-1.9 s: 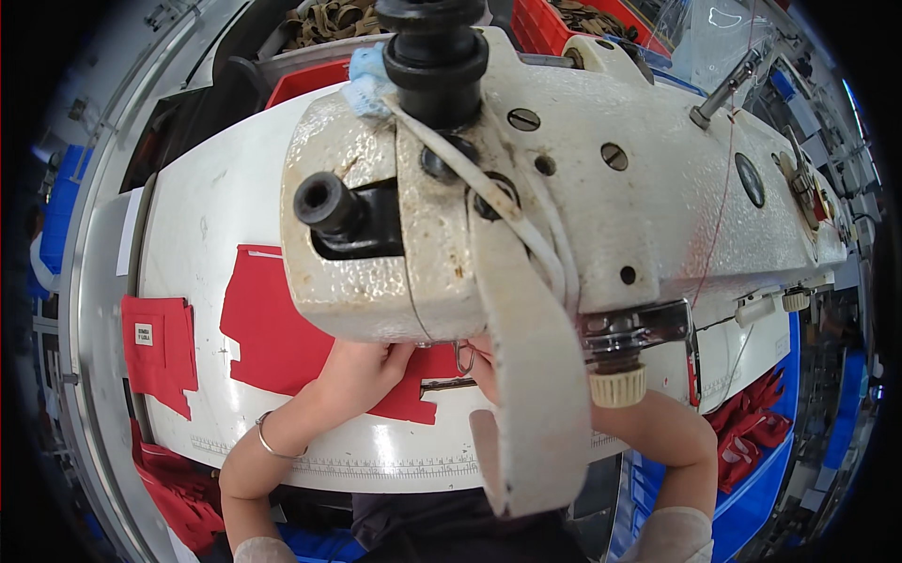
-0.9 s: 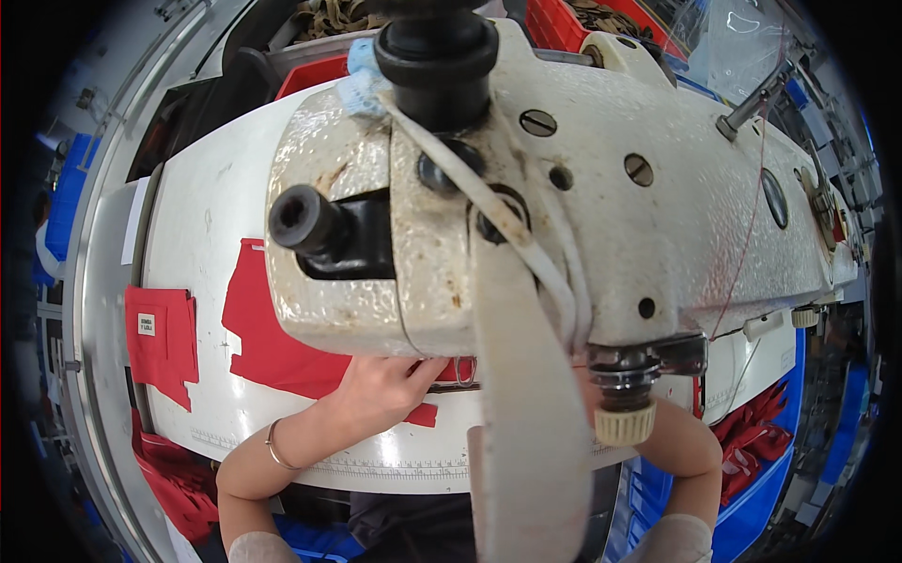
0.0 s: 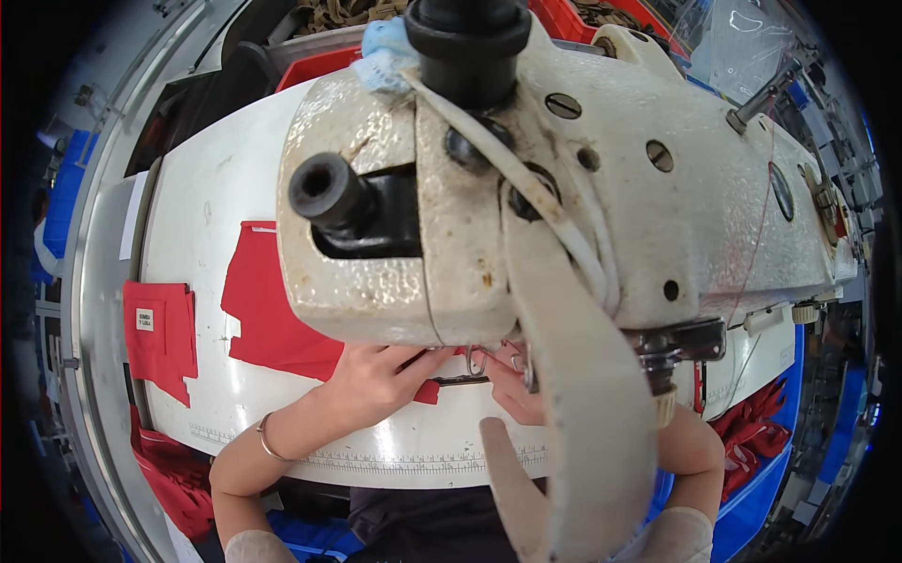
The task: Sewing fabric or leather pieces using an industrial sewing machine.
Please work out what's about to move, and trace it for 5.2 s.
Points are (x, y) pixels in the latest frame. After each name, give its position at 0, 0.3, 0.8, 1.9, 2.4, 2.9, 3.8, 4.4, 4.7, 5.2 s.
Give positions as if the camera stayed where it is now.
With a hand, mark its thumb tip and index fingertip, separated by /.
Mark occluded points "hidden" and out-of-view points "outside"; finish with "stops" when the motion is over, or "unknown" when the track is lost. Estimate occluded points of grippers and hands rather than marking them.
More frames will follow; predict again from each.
red fabric pouch lining with white trim: (303, 341) (300, 331) (294, 278) (374, 400) (385, 431) (394, 424) (399, 423) (400, 408) (399, 399) (396, 399)
left hand: (424, 371)/(444, 351) (405, 376)/(446, 352) (396, 317)/(428, 298) (382, 409)/(334, 388) (437, 336)/(423, 325) (447, 341)/(439, 289) (443, 356)/(446, 336) (433, 340)/(437, 325) (430, 334)/(437, 319) (430, 335)/(433, 312)
right hand: (510, 384)/(480, 373) (497, 378)/(476, 362) (507, 356)/(494, 336) (448, 507)/(417, 457) (474, 471)/(450, 436) (504, 393)/(470, 371) (493, 391)/(465, 364) (501, 369)/(461, 338) (493, 366)/(465, 340) (494, 377)/(468, 350)

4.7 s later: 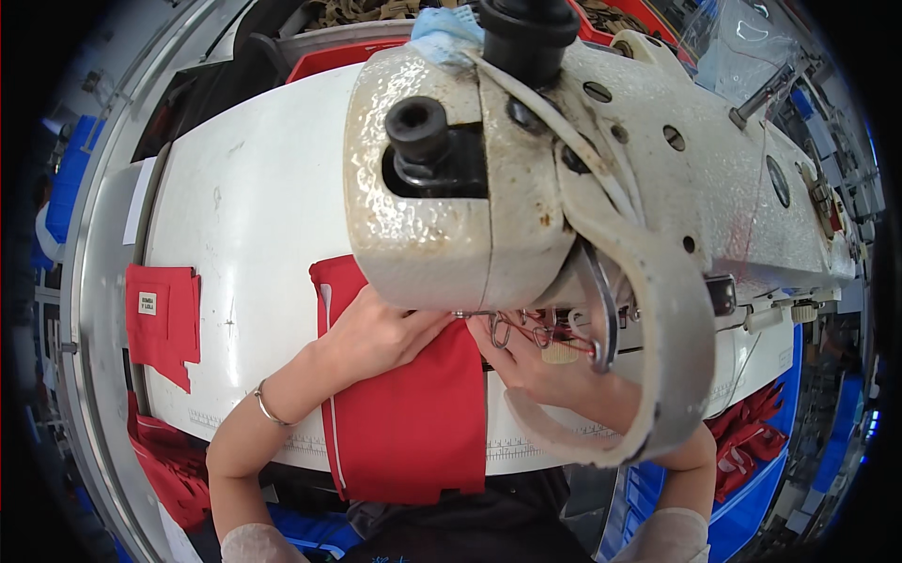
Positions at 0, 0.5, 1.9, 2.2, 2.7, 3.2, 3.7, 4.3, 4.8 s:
red fabric pouch lining with white trim: (406, 388) (403, 388) (399, 390) (403, 355) (362, 330) (362, 274) (346, 234) (354, 191) (358, 208)
left hand: (439, 324)/(447, 309) (438, 324)/(442, 301) (439, 523)/(438, 524) (471, 416)/(475, 369) (470, 374)/(466, 341) (459, 378)/(466, 348) (424, 363)/(447, 339) (422, 305)/(448, 286) (367, 237)/(364, 198)
right hand: (499, 357)/(473, 331) (500, 368)/(476, 340) (488, 523)/(472, 507) (506, 510)/(493, 492) (515, 455)/(500, 443) (510, 401)/(489, 385) (529, 335)/(520, 325) (527, 346)/(529, 355) (491, 376)/(475, 348)

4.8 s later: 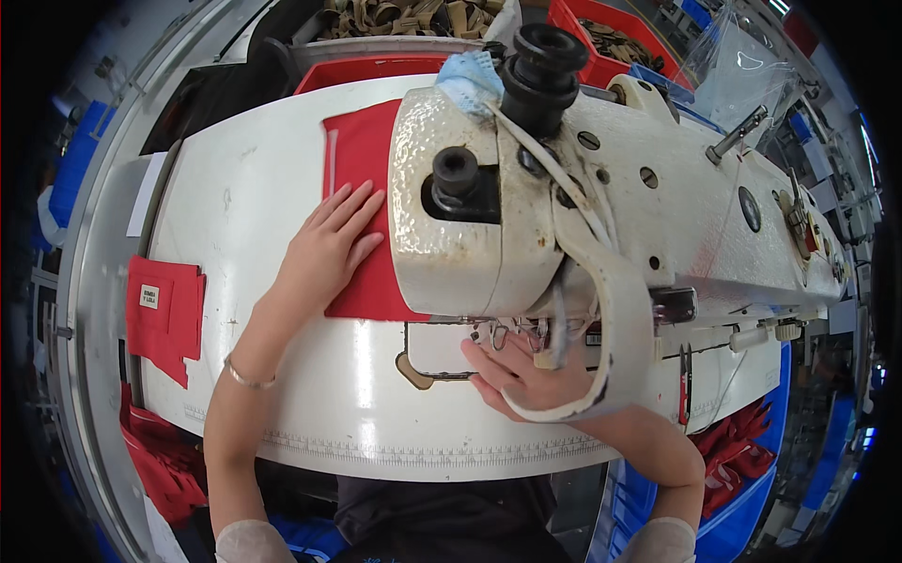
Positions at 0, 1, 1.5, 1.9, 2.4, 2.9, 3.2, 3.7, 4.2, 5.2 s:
red fabric pouch lining with white trim: (369, 218) (332, 342) (326, 347) (332, 344) (324, 327) (323, 322) (338, 310) (358, 324) (360, 327) (314, 309)
left hand: (376, 246)/(375, 210) (466, 333)/(465, 302) (454, 336)/(453, 306) (436, 350)/(454, 328) (441, 336)/(454, 321) (435, 335)/(447, 322) (450, 346)/(455, 329) (440, 403)/(441, 393) (430, 405)/(439, 390) (442, 362)/(456, 340)
right hand: (486, 384)/(473, 356) (501, 394)/(478, 369) (494, 379)/(478, 365) (501, 390)/(479, 365) (498, 360)/(470, 336) (499, 366)/(468, 344) (490, 387)/(466, 352) (474, 386)/(467, 370) (486, 387)/(473, 370) (487, 405)/(468, 382)

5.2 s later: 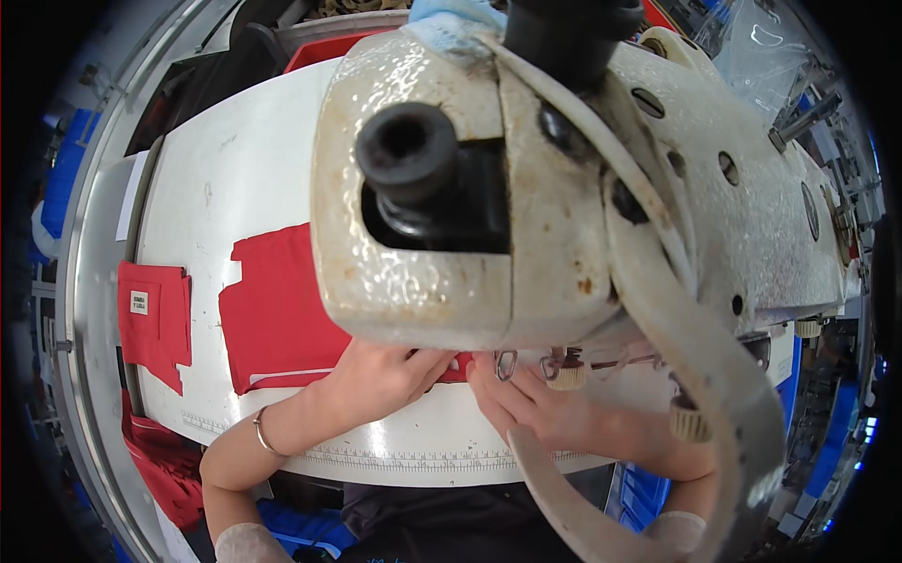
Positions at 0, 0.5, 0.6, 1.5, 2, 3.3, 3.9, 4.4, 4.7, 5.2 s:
red fabric pouch lining with white trim: (293, 312) (282, 285) (278, 286) (275, 282) (284, 275) (326, 371) (309, 446) (374, 531) outside outside
left hand: (436, 361)/(449, 337) (419, 340)/(439, 318) (421, 351)/(448, 328) (409, 336)/(436, 320) (406, 318)/(424, 303) (307, 431)/(322, 425) (359, 451)/(338, 406) outside/(361, 556) (377, 547)/(344, 511) (358, 555)/(353, 534)
right hand: (486, 405)/(465, 379) (492, 365)/(497, 347) (492, 365)/(500, 342) (494, 350)/(512, 329) (515, 339)/(513, 329) (411, 472)/(394, 437) (322, 549)/(296, 539) (427, 503)/(446, 493) (401, 550)/(448, 546) (460, 558)/(454, 560)

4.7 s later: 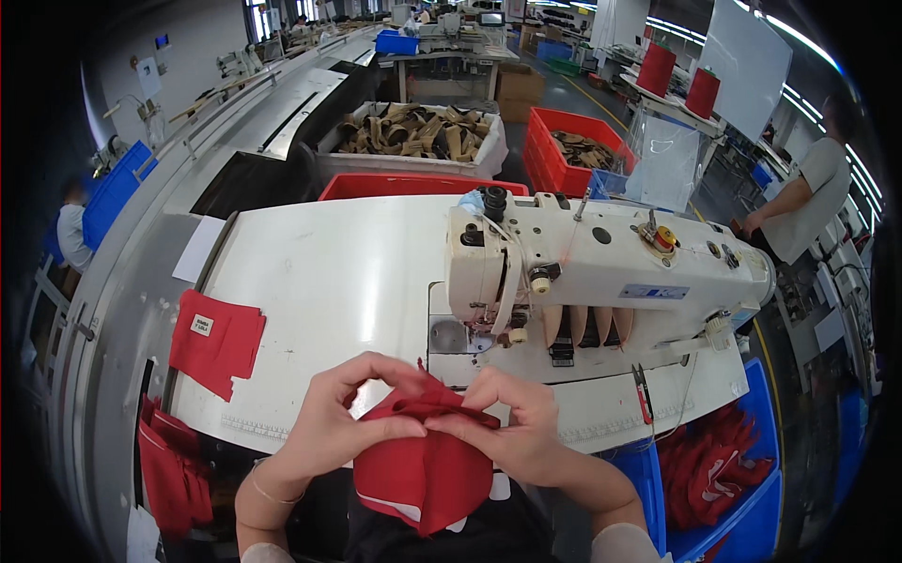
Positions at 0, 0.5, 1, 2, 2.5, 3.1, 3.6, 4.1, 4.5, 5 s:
red fabric pouch lining with white trim: (426, 462) (422, 457) (282, 409) (401, 388) (392, 367) (375, 347) (371, 317) (378, 298) (381, 285) (388, 285)
left hand: (426, 409)/(415, 377) (413, 417)/(414, 400) (325, 354)/(332, 348) (441, 355)/(453, 340) (461, 326)/(471, 306) (440, 406)/(458, 384) (430, 383)/(456, 362) (430, 354)/(449, 339) (433, 341)/(453, 329) (407, 351)/(421, 321)
right hand: (437, 423)/(465, 415) (472, 426)/(471, 405) (345, 418)/(352, 399) (480, 423)/(465, 403) (474, 404)/(456, 379) (481, 419)/(461, 397) (485, 397)/(477, 377) (496, 385)/(488, 371) (492, 386)/(502, 386) (487, 381)/(485, 366)

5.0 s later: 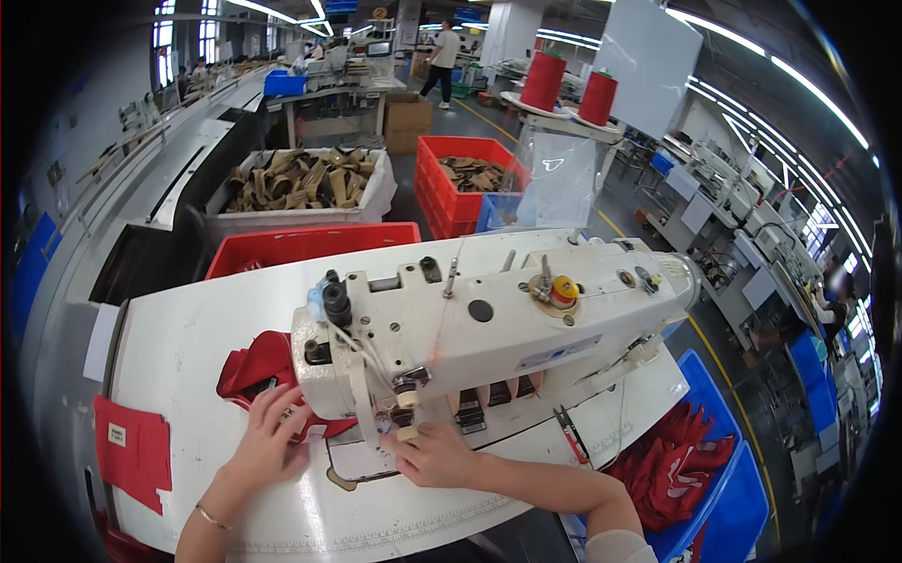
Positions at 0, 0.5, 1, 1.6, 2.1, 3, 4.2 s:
red fabric pouch lining with white trim: (271, 377) (234, 431) (307, 513) (334, 543) (337, 562) outside (214, 486)
left hand: (307, 443)/(312, 411) (184, 416)/(195, 400) (221, 519)/(219, 497) (295, 526)/(282, 508) (304, 541)/(296, 522) (307, 543)/(298, 526) (294, 467)/(292, 463)
right hand: (398, 458)/(391, 444) (364, 519)/(349, 473) (350, 503)/(341, 486) (394, 536)/(371, 488) (377, 534)/(369, 518) (380, 538)/(380, 524) (322, 535)/(300, 511)

